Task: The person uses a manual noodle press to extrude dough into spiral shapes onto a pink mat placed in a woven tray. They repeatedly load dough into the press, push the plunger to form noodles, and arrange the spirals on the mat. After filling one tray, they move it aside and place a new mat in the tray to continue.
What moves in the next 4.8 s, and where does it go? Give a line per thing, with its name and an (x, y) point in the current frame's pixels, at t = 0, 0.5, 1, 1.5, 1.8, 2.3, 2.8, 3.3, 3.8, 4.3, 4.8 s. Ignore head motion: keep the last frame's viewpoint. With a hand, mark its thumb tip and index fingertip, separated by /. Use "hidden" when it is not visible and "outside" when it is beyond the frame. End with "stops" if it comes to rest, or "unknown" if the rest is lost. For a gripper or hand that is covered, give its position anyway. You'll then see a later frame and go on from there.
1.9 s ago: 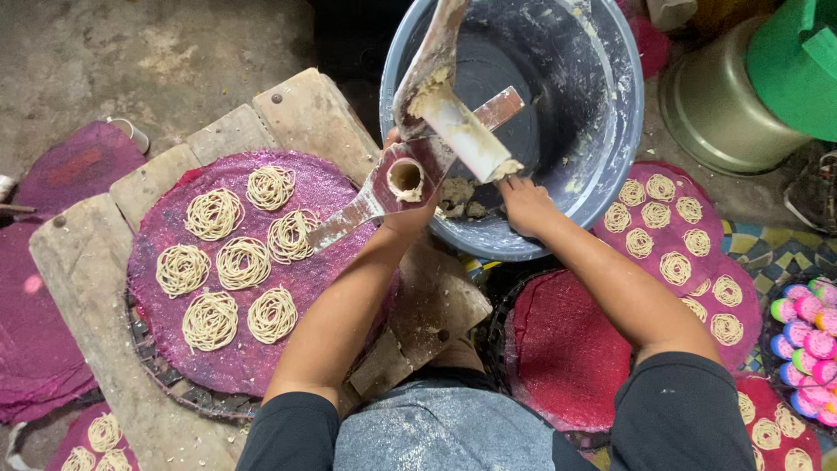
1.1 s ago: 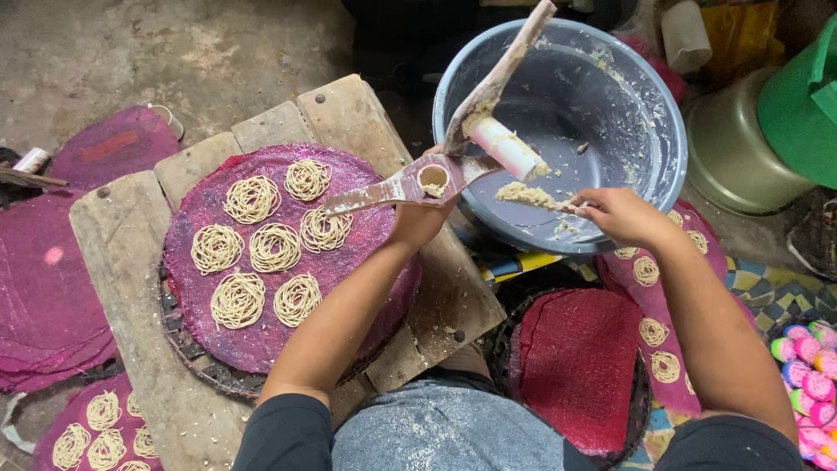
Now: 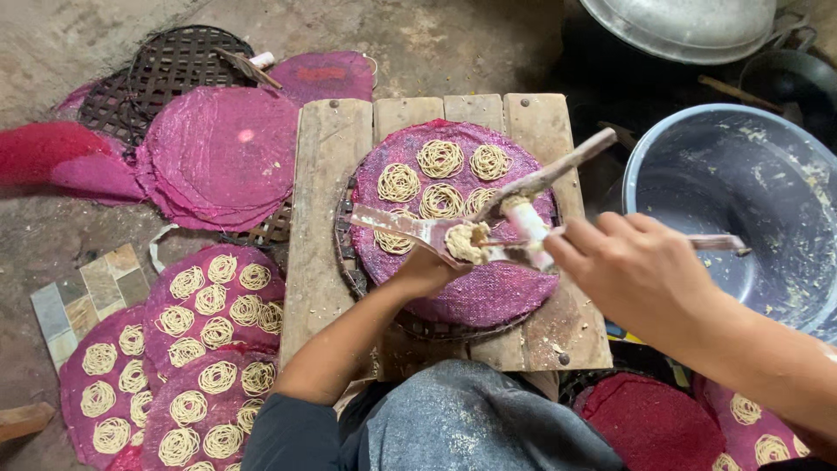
wooden noodle press: (477, 229) (467, 231) (418, 202) (414, 191) (451, 229) (437, 238) (427, 212) (424, 186) (554, 293) (473, 346) (495, 265)
wooden dough spatula: (608, 243) (573, 237) (467, 234) (465, 251) (523, 239) (551, 240) (555, 246) (618, 237) (680, 289) stops
left hand: (475, 267)/(469, 230) (471, 265)/(471, 232) (430, 223)/(411, 186) (434, 218)/(400, 161) (450, 240)/(430, 185) (447, 262)/(442, 218) (452, 230)/(442, 204) (440, 221)/(431, 196) (504, 335)/(522, 319) (484, 349)/(484, 323) (418, 289)/(384, 246)
right hand: (571, 259)/(554, 236) (523, 261)/(505, 238) (486, 257)/(470, 225) (483, 268)/(473, 242) (505, 255)/(504, 246) (534, 260)/(520, 239) (541, 253)/(533, 226) (635, 282)/(629, 264) (631, 286)/(640, 205) (493, 359)/(494, 332) (540, 354)/(495, 306)

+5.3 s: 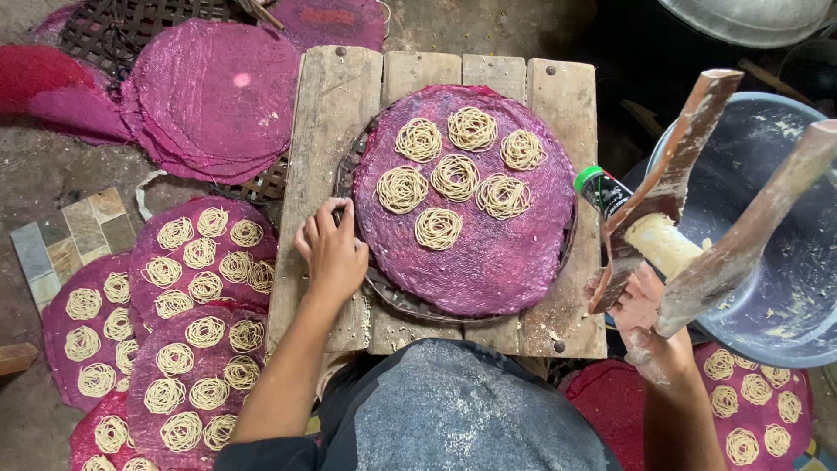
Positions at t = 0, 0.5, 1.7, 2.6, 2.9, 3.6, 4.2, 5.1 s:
wooden noodle press: (674, 249) (530, 284) (530, 273) (569, 232) (495, 274) (444, 228) (473, 214) (410, 208)
left hand: (358, 244)/(350, 204) (403, 161)/(474, 142) (431, 173)/(445, 180) (456, 257)/(456, 215) (354, 183)/(412, 174) (312, 161)/(348, 170) (383, 179)/(420, 187) (245, 151)/(298, 160)
right hand: (634, 335)/(623, 265) (624, 325)/(544, 333) (589, 297)/(578, 324) (614, 271)/(585, 285) (568, 279)/(532, 302) (504, 243)/(512, 257) (523, 233)/(515, 228) (472, 210)/(469, 241)

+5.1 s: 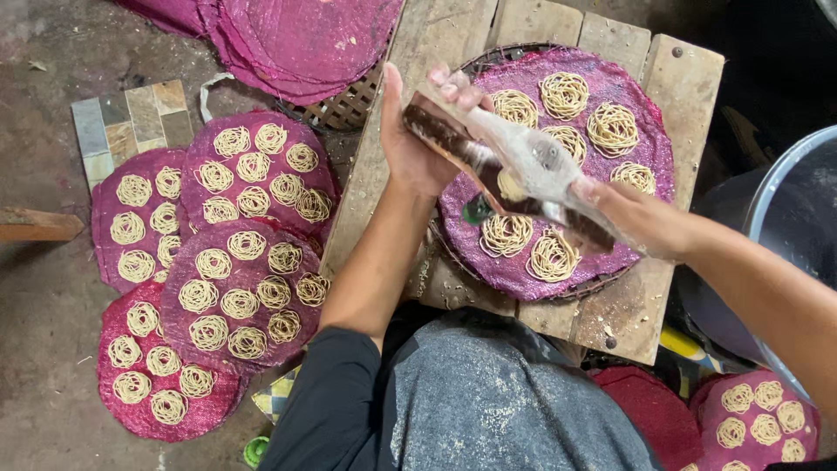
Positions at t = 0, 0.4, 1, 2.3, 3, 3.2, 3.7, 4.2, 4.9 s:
wooden noodle press: (526, 167) (497, 155) (496, 127) (669, 93) (670, 64) (668, 68) (673, 74) stops
purple-pink mat with noodle spirals: (552, 170) (552, 170) (552, 170) (552, 170) (552, 170) (552, 170) (552, 170) (559, 185) (562, 185)
round dark woven tray: (543, 170) (543, 170) (543, 170) (539, 171) (538, 184) (537, 185) (531, 188) (537, 186) (541, 185)
left hand: (375, 67)/(432, 88) (363, 75)/(401, 92) (359, 56)/(402, 67) (440, 135)/(439, 113) (448, 144)/(435, 143) (444, 146)/(437, 138) (442, 153)/(434, 143) (453, 143)/(449, 130) (465, 132)/(449, 124)
right hand: (581, 185)/(559, 217) (539, 167)/(540, 181) (542, 142)/(551, 139) (743, 146)/(652, 137) (673, 98)/(719, 90) (680, 105)/(727, 84) (685, 189)/(696, 177) (672, 207)/(679, 195) (672, 163)/(684, 159)

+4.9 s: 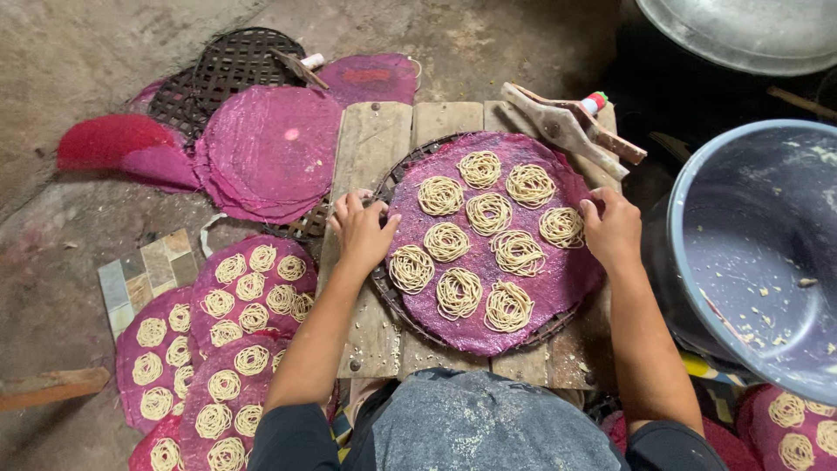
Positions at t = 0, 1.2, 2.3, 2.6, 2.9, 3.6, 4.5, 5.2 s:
purple-pink mat with noodle spirals: (494, 242) (460, 230) (415, 231) (420, 241) (424, 253) (403, 255) (186, 287) outside
round dark woven tray: (484, 245) (489, 230) (476, 228) (469, 237) (468, 247) (444, 254) (249, 270) outside
left hand: (400, 219)/(386, 215) (369, 208)/(365, 205) (322, 191)/(329, 195) (318, 195)/(327, 192) (303, 192)/(333, 203) (250, 268)/(300, 238) (268, 392)/(261, 371) outside
right hand: (583, 199)/(593, 193) (566, 207)/(564, 206) (579, 237)/(585, 231) (587, 243)/(583, 232) (583, 258)/(583, 236) (571, 282)/(568, 254) (366, 284)/(366, 256) (448, 221)/(445, 206)

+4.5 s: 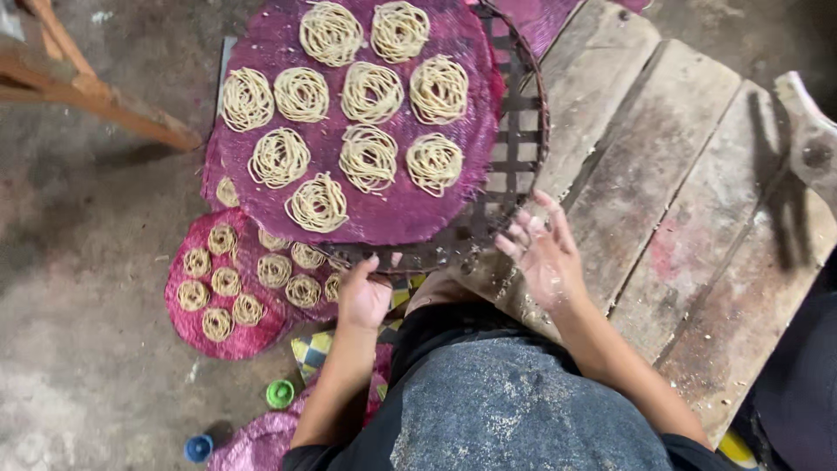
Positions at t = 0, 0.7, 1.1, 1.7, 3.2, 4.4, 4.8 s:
wooden noodle press: (813, 147) (813, 147) (813, 147) (813, 147) (813, 147) (813, 147) (835, 167)
purple-pink mat with noodle spirals: (356, 115) (99, 379) (82, 405) hidden hidden hidden hidden
round dark woven tray: (403, 131) (121, 354) (125, 290) (590, 205) (600, 269) (656, 263) (656, 263)
crimson round mat: hidden hidden hidden hidden outside (642, 269) (691, 254)
left hand: (372, 260)/(371, 237) (147, 377)/(141, 371) (166, 305)/(154, 289) (456, 221)/(468, 203) (544, 312)/(565, 279) (527, 227)/(537, 169) (513, 223)/(506, 179)
right hand: (537, 221)/(546, 191) (663, 207)/(668, 190) (634, 211)/(638, 199) (748, 290)/(766, 263) outside (640, 312)/(675, 285) (802, 227)/outside

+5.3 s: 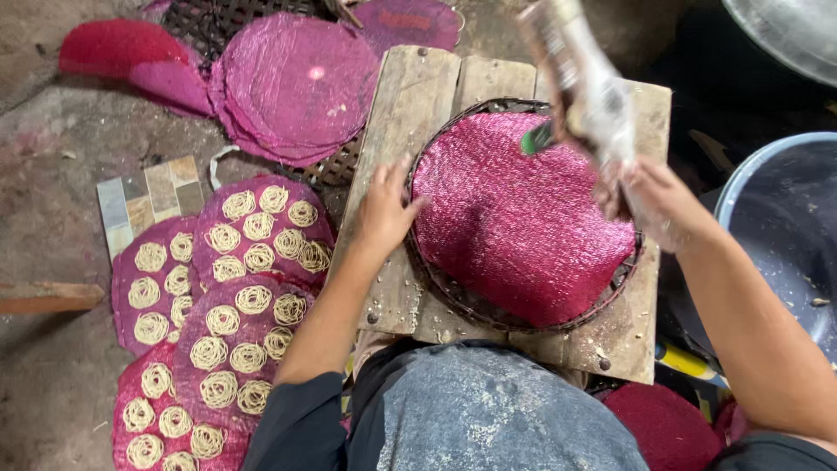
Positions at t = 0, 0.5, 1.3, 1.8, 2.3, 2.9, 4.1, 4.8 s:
wooden noodle press: (595, 107) (466, 201) (470, 190) (475, 178) (490, 194) (541, 348) (485, 179) (617, 223)
left hand: (430, 197)/(411, 154) (352, 141)/(388, 159) (362, 147)/(392, 163) (423, 170)/(436, 174) (448, 242)/(448, 213) (483, 329)/(510, 306) (489, 226)/(488, 208) (602, 241)/(605, 220)
right hand: (618, 168)/(601, 171) (513, 219)/(519, 237) (502, 202)/(517, 207) (513, 196)/(522, 183) (519, 242)/(525, 203) (634, 398)/(623, 384) (591, 243)/(597, 233) (710, 315)/(707, 280)

